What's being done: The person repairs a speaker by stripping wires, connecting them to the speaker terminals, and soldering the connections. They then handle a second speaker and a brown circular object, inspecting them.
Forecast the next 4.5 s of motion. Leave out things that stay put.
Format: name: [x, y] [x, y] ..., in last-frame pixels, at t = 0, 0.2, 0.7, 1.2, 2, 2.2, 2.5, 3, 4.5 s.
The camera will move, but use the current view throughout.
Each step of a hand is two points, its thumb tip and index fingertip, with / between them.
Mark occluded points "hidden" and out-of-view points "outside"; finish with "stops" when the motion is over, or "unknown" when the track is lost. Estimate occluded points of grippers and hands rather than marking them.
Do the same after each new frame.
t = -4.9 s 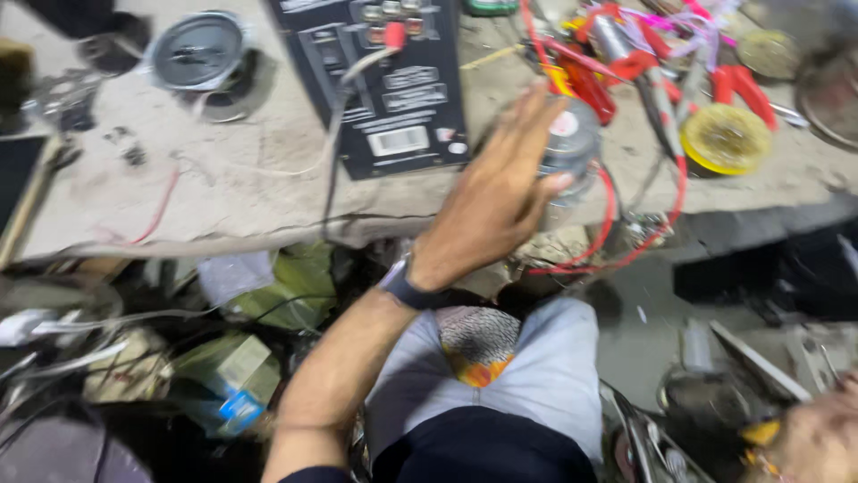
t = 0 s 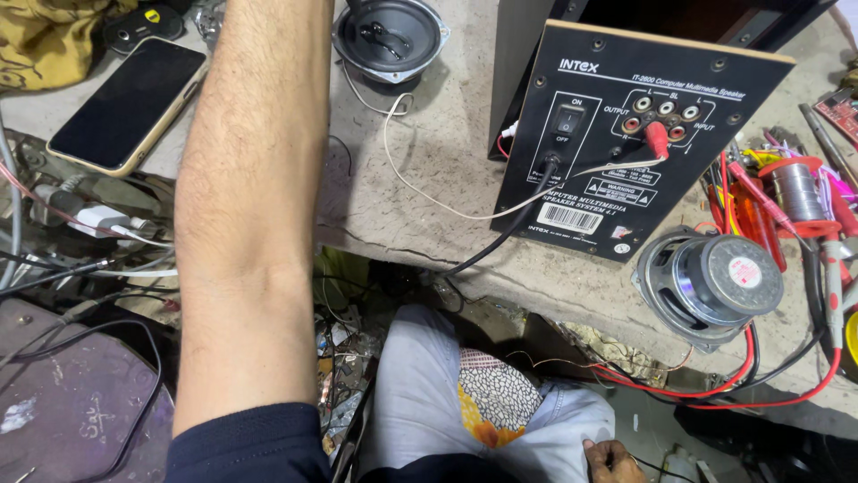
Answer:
copper-colored round ceiling fan motor: hidden hidden hidden [598, 7] [548, 479] [560, 481] [585, 477] [581, 470] outside
left hand: outside outside outside [180, 99]/outside outside/[510, 390] [515, 482]/[534, 390] [520, 399]/[555, 380] [546, 404]/[585, 380] [656, 419]/[631, 400]
right hand: [583, 438]/[597, 446] [577, 427]/[589, 433] [560, 405]/[569, 393] outside/[695, 397] outside outside outside [670, 482]/[642, 469] outside/[664, 424]

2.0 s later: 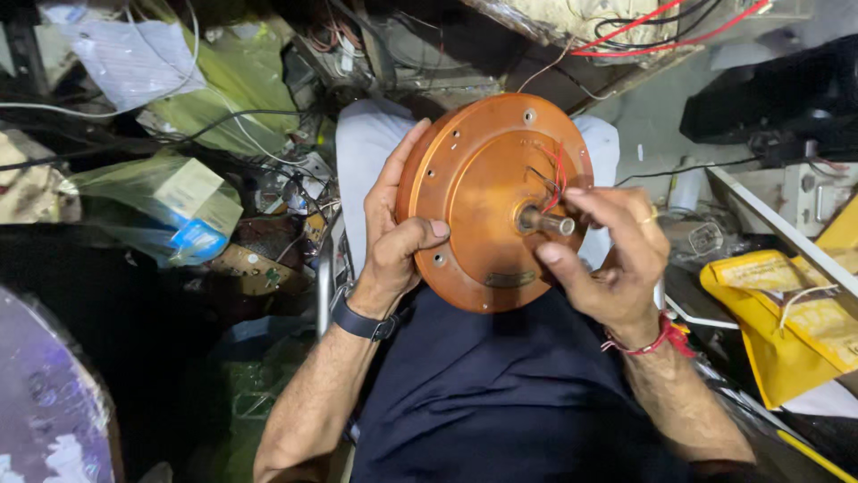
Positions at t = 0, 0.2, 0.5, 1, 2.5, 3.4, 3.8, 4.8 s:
copper-colored round ceiling fan motor: [493, 201] [511, 204] [538, 191] [538, 197] [592, 196] [614, 201] [615, 202] [611, 209]
left hand: [435, 234]/[429, 126] [458, 219]/[463, 122] [446, 133]/[490, 110] [479, 130]/[528, 105] [615, 114]/[588, 119] [627, 198]/[601, 110] [609, 178]/[577, 112] [591, 164]/[568, 131]
right hand: [543, 243]/[572, 196] [550, 234]/[561, 209] [571, 212]/[583, 197] [633, 165]/[604, 172] [656, 190]/[623, 111] [728, 192]/[667, 165] stops

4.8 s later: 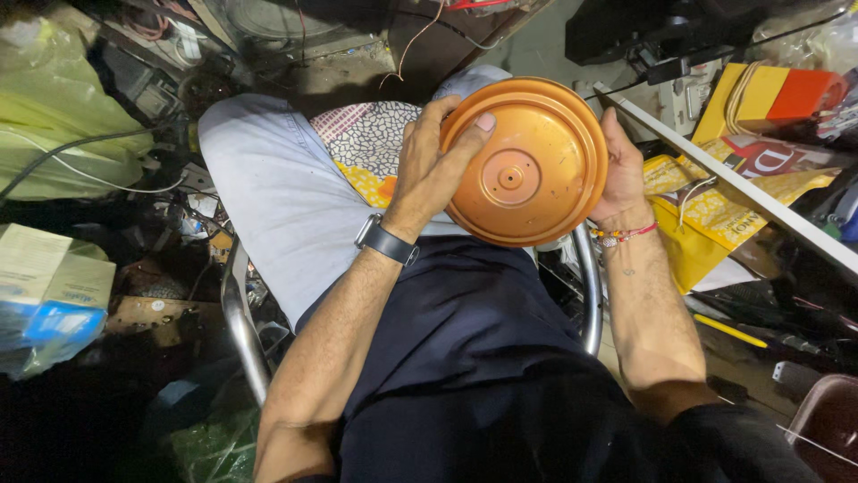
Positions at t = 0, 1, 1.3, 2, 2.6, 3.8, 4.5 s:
copper-colored round ceiling fan motor: [521, 162] [469, 169] [432, 155] [414, 158] [433, 167] [447, 166] [461, 159]
left hand: [486, 125]/[456, 99] [439, 104]/[448, 97] [380, 87]/[431, 98] [336, 90]/[408, 93] [340, 98]/[428, 96] [428, 114]/[404, 81] [442, 104]/[418, 87]
right hand: [615, 110]/[560, 111] [552, 162]/[505, 123] [519, 135]/[511, 121] [454, 131]/[451, 118] [480, 112]/[451, 127] [480, 113]/[475, 142] [509, 194]/[512, 164]

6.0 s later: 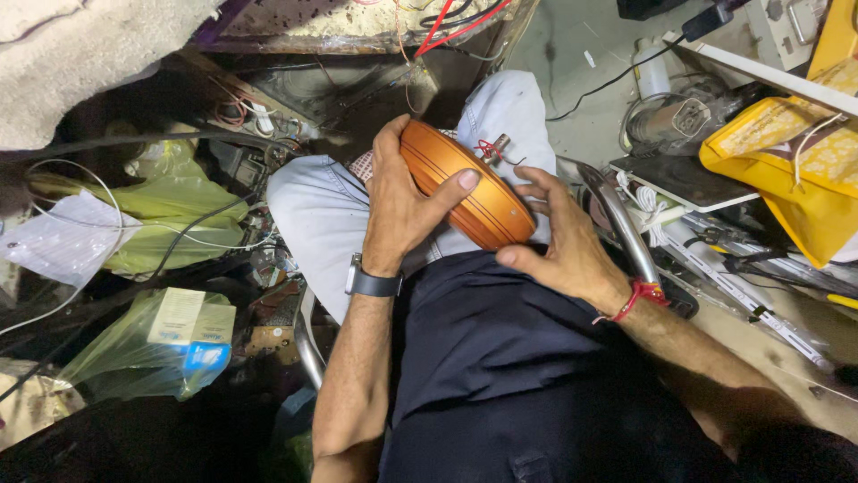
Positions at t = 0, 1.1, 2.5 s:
copper-colored round ceiling fan motor: [465, 185] [478, 203] [590, 190]
left hand: [474, 177]/[403, 116] [395, 168]/[420, 168] [642, 131]/[587, 86]
right hand: [502, 250]/[527, 169] [550, 215]/[570, 144] [649, 216]/[609, 163]

